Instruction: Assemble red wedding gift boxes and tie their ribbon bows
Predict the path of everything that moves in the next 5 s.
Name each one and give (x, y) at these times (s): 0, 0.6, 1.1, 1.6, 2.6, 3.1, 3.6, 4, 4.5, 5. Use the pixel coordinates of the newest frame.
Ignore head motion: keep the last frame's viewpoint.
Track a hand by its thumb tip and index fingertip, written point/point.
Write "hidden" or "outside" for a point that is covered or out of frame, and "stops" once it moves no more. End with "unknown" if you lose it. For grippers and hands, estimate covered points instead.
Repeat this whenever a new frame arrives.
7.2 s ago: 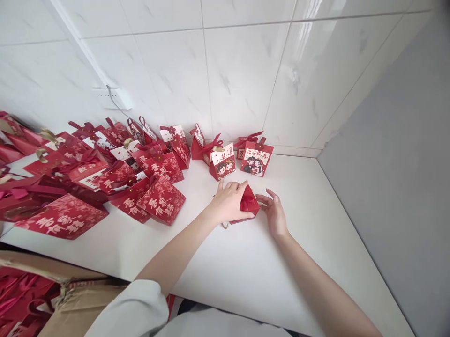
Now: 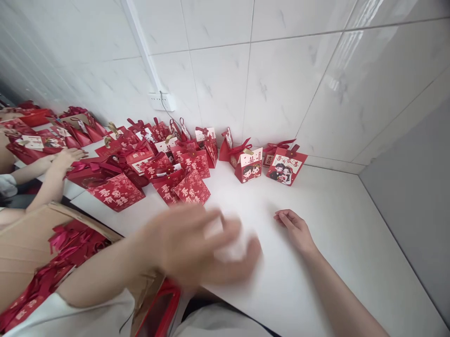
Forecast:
red gift box with ribbon bow and red cord handle: hidden hidden (256, 194) (264, 213) (259, 214) (260, 214) (262, 214) (264, 213) (266, 214) (264, 210)
left hand: (220, 245)/(232, 220) (158, 141)/(128, 132) (250, 206)/(268, 172) (243, 186)/(251, 176) (254, 200)/(253, 204) (245, 202)/(244, 208) (246, 193)/(244, 200) (256, 198)/(251, 198) (259, 199)/(253, 200) (257, 196)/(257, 200)
right hand: (280, 213)/(277, 215) (280, 212)/(276, 215) (284, 209)/(279, 211) (295, 206)/(284, 203) (265, 211)/(264, 208) (265, 211)/(265, 210) (289, 194)/(286, 197) (285, 197)/(280, 195) (288, 205)/(280, 207) (285, 203)/(280, 208)

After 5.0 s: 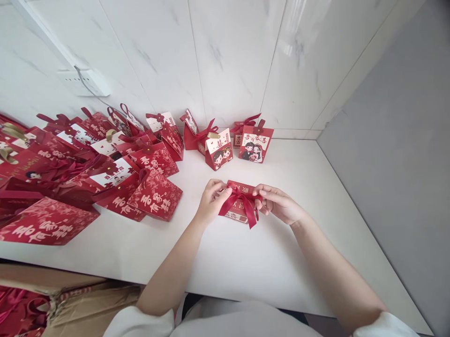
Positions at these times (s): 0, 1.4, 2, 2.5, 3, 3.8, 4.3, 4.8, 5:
left hand: (230, 189)/(231, 193) (229, 190)/(227, 199) (224, 187)/(217, 197) (223, 184)/(217, 195) (228, 189)/(221, 198) (226, 186)/(228, 193) (224, 184)/(222, 186) (235, 195)/(233, 192) (232, 194)/(234, 195)
right hand: (258, 191)/(254, 196) (254, 186)/(252, 189) (250, 183)/(254, 181) (253, 183)/(258, 180) (258, 187)/(261, 182) (236, 194)/(234, 188) (254, 216)/(248, 217) (246, 221)/(243, 220) (234, 225)/(230, 215)

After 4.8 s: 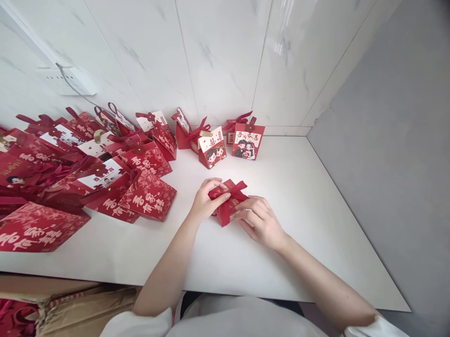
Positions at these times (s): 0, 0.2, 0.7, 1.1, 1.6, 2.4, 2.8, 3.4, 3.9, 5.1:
red gift box with ribbon bow and red cord handle: (228, 201) (227, 199) (229, 202) (229, 202) (232, 205) (231, 204) (229, 189) (228, 194) stops
left hand: (228, 193)/(226, 190) (225, 192)/(228, 193) (223, 196)/(228, 195) (229, 193)/(228, 194) (233, 197)/(232, 197) (214, 210)/(218, 190) (207, 183)/(207, 182) (210, 178)/(209, 196) (217, 190)/(219, 211) (220, 201)/(215, 212)
right hand: (239, 218)/(236, 217) (228, 222)/(223, 212) (241, 218)/(237, 217) (243, 217)/(240, 216) (241, 228)/(236, 228) (258, 200)/(255, 198) (252, 203)/(251, 209) (235, 182)/(236, 183) (233, 186)/(236, 188) (237, 189)/(236, 188)

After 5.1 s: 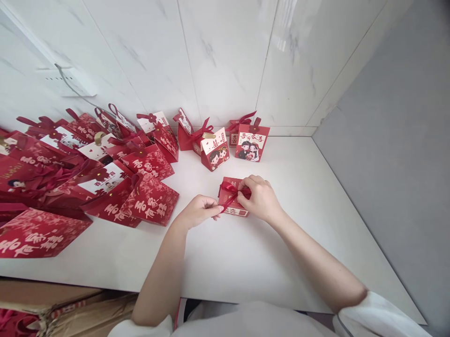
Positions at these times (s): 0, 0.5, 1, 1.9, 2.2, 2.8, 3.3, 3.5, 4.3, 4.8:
left hand: (225, 207)/(219, 218) (227, 207)/(226, 217) (225, 209)/(225, 217) (205, 185)/(210, 195) (218, 173)/(220, 174) (232, 191)/(230, 184) (231, 181)/(227, 181) (231, 179)/(227, 175) (233, 188)/(230, 183) (234, 187)/(234, 171)
right hand: (242, 193)/(241, 192) (239, 190)/(240, 192) (241, 194)/(240, 193) (260, 172)/(258, 170) (260, 173)/(260, 187) (252, 189)/(254, 198) (250, 178)/(252, 178) (251, 175)/(252, 167) (252, 188)/(249, 180) (243, 191)/(246, 166)

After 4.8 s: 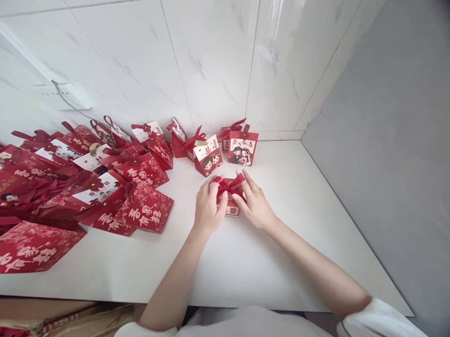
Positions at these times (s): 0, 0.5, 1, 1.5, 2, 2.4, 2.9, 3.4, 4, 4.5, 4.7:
red gift box with ribbon bow and red cord handle: (231, 197) (228, 197) (225, 200) (226, 202) (227, 204) (225, 205) (226, 205) (227, 202) (227, 202) (224, 199) (224, 199)
left hand: (225, 192)/(225, 176) (222, 197)/(221, 177) (226, 198)/(219, 177) (221, 200)/(220, 200) (221, 199)/(222, 201) (221, 203)/(218, 207) (217, 204)/(218, 206) (227, 206)/(221, 184) (217, 201)/(217, 192) (216, 201)/(213, 189) (215, 199)/(213, 185)
right hand: (234, 195)/(236, 172) (229, 205)/(230, 177) (233, 204)/(227, 179) (229, 202)/(223, 183) (230, 197)/(225, 180) (232, 199)/(224, 181) (230, 199)/(225, 180) (239, 205)/(241, 181) (238, 202)/(232, 191) (230, 204)/(225, 181) (231, 205)/(232, 178)

